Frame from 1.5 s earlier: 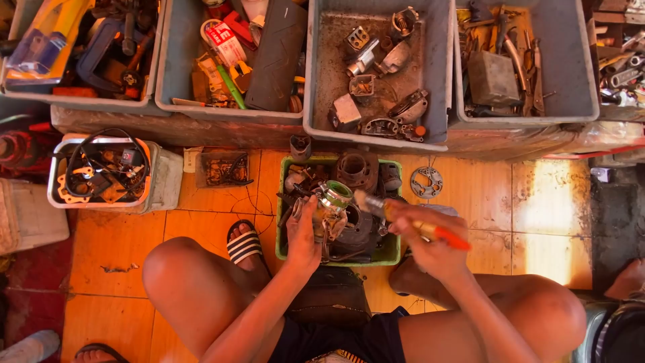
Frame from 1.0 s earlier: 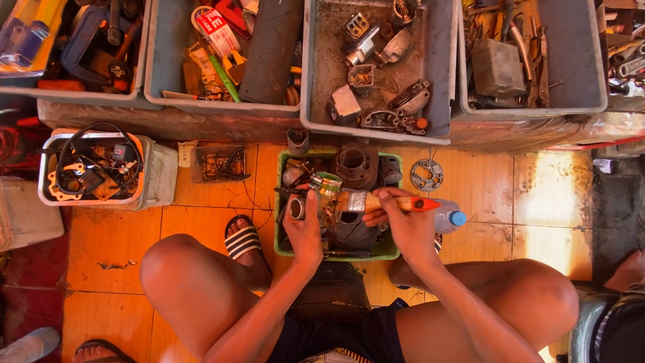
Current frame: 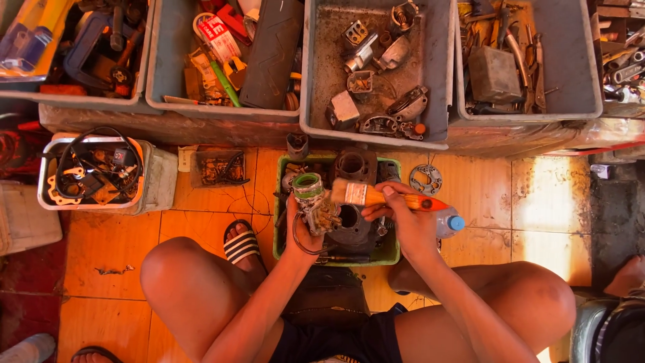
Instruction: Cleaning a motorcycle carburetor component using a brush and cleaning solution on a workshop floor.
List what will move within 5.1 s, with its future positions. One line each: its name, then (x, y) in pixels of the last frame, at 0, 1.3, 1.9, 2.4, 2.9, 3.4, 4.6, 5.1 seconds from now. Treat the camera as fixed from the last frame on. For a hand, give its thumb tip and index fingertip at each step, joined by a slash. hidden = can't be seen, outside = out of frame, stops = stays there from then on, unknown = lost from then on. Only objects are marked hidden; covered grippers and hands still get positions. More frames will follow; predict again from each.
metal carburetor body with green ring: (315, 202) (303, 198) (305, 197) (304, 200) (308, 204) stops
paintbrush with red-tipped wooden handle: (388, 198) (359, 215) (359, 240) (381, 220) (373, 220) (365, 227) (349, 232) (346, 238)
left hand: (302, 217)/(309, 185) (279, 190)/(296, 182) (289, 208)/(297, 182) (290, 193)/(307, 184) (301, 203)/(304, 188) (314, 208)/(309, 189) (320, 207)/(313, 189) (321, 214)/(308, 191)
right hand: (386, 187)/(375, 188) (352, 213)/(346, 208) (358, 242)/(342, 238) (374, 225)/(363, 217) (358, 212)/(353, 204) (351, 224)/(346, 212) (335, 231)/(326, 222) (332, 239)/(326, 234)

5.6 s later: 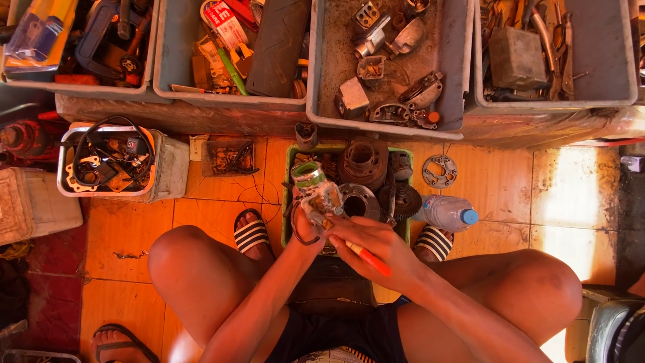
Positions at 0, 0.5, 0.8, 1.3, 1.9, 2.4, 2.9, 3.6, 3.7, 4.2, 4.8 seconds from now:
metal carburetor body with green ring: (316, 195) (313, 195) (314, 193) (315, 201) (336, 212) (348, 224) (334, 213) (336, 208) stops
paintbrush with red-tipped wooden handle: (347, 240) (361, 212) (359, 212) (370, 204) (395, 194) (398, 198) (410, 207) (377, 223) (373, 228) stops
left hand: (311, 209)/(306, 183) (308, 196)/(308, 181) (297, 170)/(297, 187) (312, 183)/(305, 202) (355, 217)/(327, 208) (366, 238)/(337, 225) (348, 222)/(323, 210) (344, 225)/(325, 206) (345, 228)/(323, 204) (333, 218)/(327, 207) (317, 198)/(328, 202)
right hand: (332, 240)/(326, 231) (350, 209)/(342, 204) (351, 207)/(342, 204) (360, 196)/(351, 192) (388, 182)/(378, 185) (396, 183)/(385, 190) (404, 196)/(391, 196) (361, 215)/(354, 212) (362, 221)/(353, 217) (360, 222)/(349, 217) (359, 222)/(353, 212)

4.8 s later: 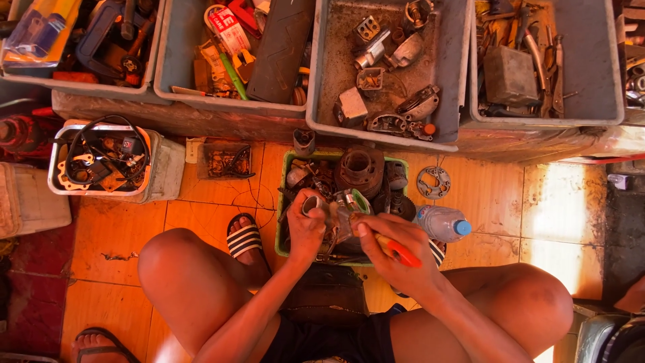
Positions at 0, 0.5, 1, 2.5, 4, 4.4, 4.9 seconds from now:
metal carburetor body with green ring: (335, 213) (338, 215) (329, 211) (344, 222) (332, 216) (337, 216) (326, 213)
paintbrush with red-tipped wooden handle: (375, 236) (366, 234) (366, 232) (376, 212) (377, 260) (375, 256) (377, 247)
left hand: (317, 203)/(327, 207) (339, 210)/(324, 214) (322, 194)/(314, 208) (306, 187)/(344, 191) (326, 196)/(343, 194) (336, 201)/(343, 198) (317, 191)/(335, 187)
right hand: (360, 227)/(354, 217) (353, 228)/(343, 222) (357, 229)/(348, 222) (363, 207)/(355, 207) (359, 270)/(360, 258) (361, 260)/(359, 250) (364, 247)/(361, 242)

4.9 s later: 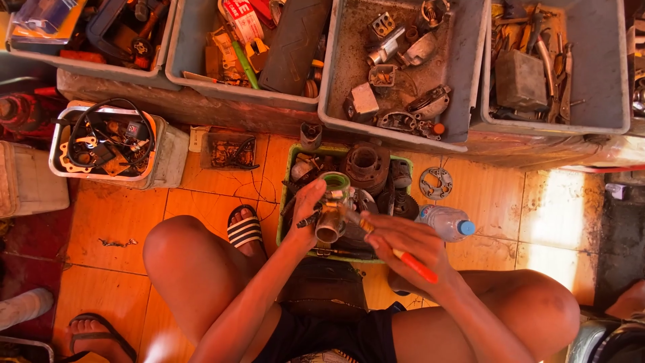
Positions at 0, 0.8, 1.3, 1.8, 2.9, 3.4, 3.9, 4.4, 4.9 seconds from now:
metal carburetor body with green ring: (332, 208) (318, 198) (322, 202) (323, 200) (321, 192) (323, 196) (324, 198) (321, 199) (339, 206)
paintbrush with red-tipped wooden handle: (385, 243) (370, 249) (379, 248) (372, 236) (370, 245) (360, 235) (367, 226) (392, 197) (397, 201)
left hand: (324, 185)/(342, 183) (286, 178)/(313, 174) (281, 179)/(321, 174) (290, 173)/(322, 183) (300, 182)/(327, 171) (307, 186)/(303, 190) (312, 182)/(298, 199) (337, 198)/(325, 189) (362, 216)/(337, 189)
right hand: (371, 243)/(368, 238) (355, 251)/(354, 237) (366, 242)/(361, 245) (358, 226)/(353, 231) (349, 247)/(348, 236) (346, 232)/(343, 223) (354, 223)/(348, 218) (397, 177)/(381, 196) (394, 181)/(381, 198)

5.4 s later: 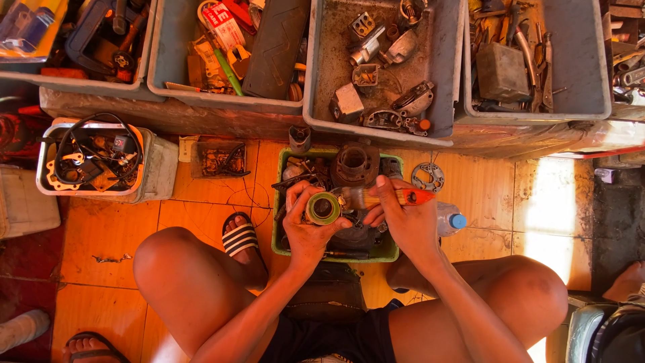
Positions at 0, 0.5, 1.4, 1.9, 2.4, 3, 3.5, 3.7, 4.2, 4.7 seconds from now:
metal carburetor body with green ring: (329, 207) (337, 223) (315, 200) (313, 201) (315, 194) (318, 196) (318, 195) (317, 193) stops
paintbrush with red-tipped wooden handle: (383, 198) (401, 189) (380, 203) (360, 230) (358, 222) (348, 223) (347, 222) (343, 225) (348, 224) (358, 216)
left hand: (350, 216)/(324, 190) (363, 240)/(338, 210) (320, 200)/(306, 180) (296, 181)/(288, 198) (286, 185)/(319, 183) (293, 182)/(326, 177) (301, 186)/(304, 187) (308, 192)/(306, 173) (337, 223)/(311, 184) (303, 182)/(284, 196)
right hand: (380, 179)/(370, 195) (397, 167)/(385, 187) (370, 194)/(362, 204) (348, 224)/(340, 224) (353, 226)/(343, 222) (343, 224)/(335, 224) (340, 220)/(332, 216) (339, 227)/(329, 223) (342, 223)/(335, 223) (349, 213)/(341, 214)

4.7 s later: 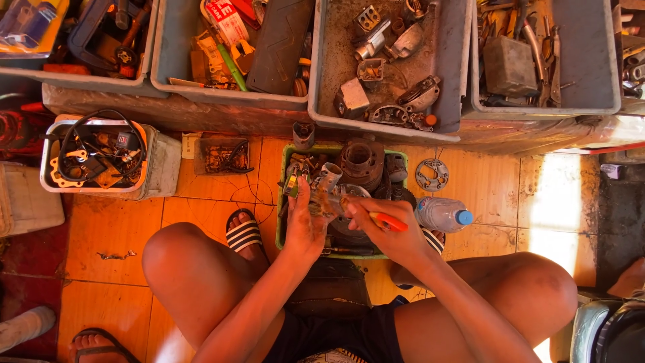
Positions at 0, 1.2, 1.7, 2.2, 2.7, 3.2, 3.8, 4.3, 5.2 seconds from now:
metal carburetor body with green ring: (316, 190) (315, 190) (318, 190) (318, 191) (323, 197) (338, 215) (347, 219) (353, 222) (341, 220)
paintbrush with red-tipped wooden handle: (363, 213) (368, 221) (373, 219) (384, 212) (403, 188) (401, 203) (399, 199) (393, 196) (406, 197)
left hand: (306, 178)/(287, 192) (309, 185)/(297, 179) (309, 184)/(299, 186) (320, 184)/(289, 180) (338, 215)/(313, 169) (308, 207)/(335, 184) (323, 195)/(337, 221) (330, 203)/(348, 205) (326, 191)/(321, 184)
right hand: (353, 209)/(346, 211) (356, 223)/(352, 225) (363, 222)/(356, 222) (371, 210)/(364, 213) (409, 171)/(390, 187) (394, 194)/(384, 207) (389, 183)/(380, 197) (386, 176)/(377, 197) (403, 180)/(387, 202)

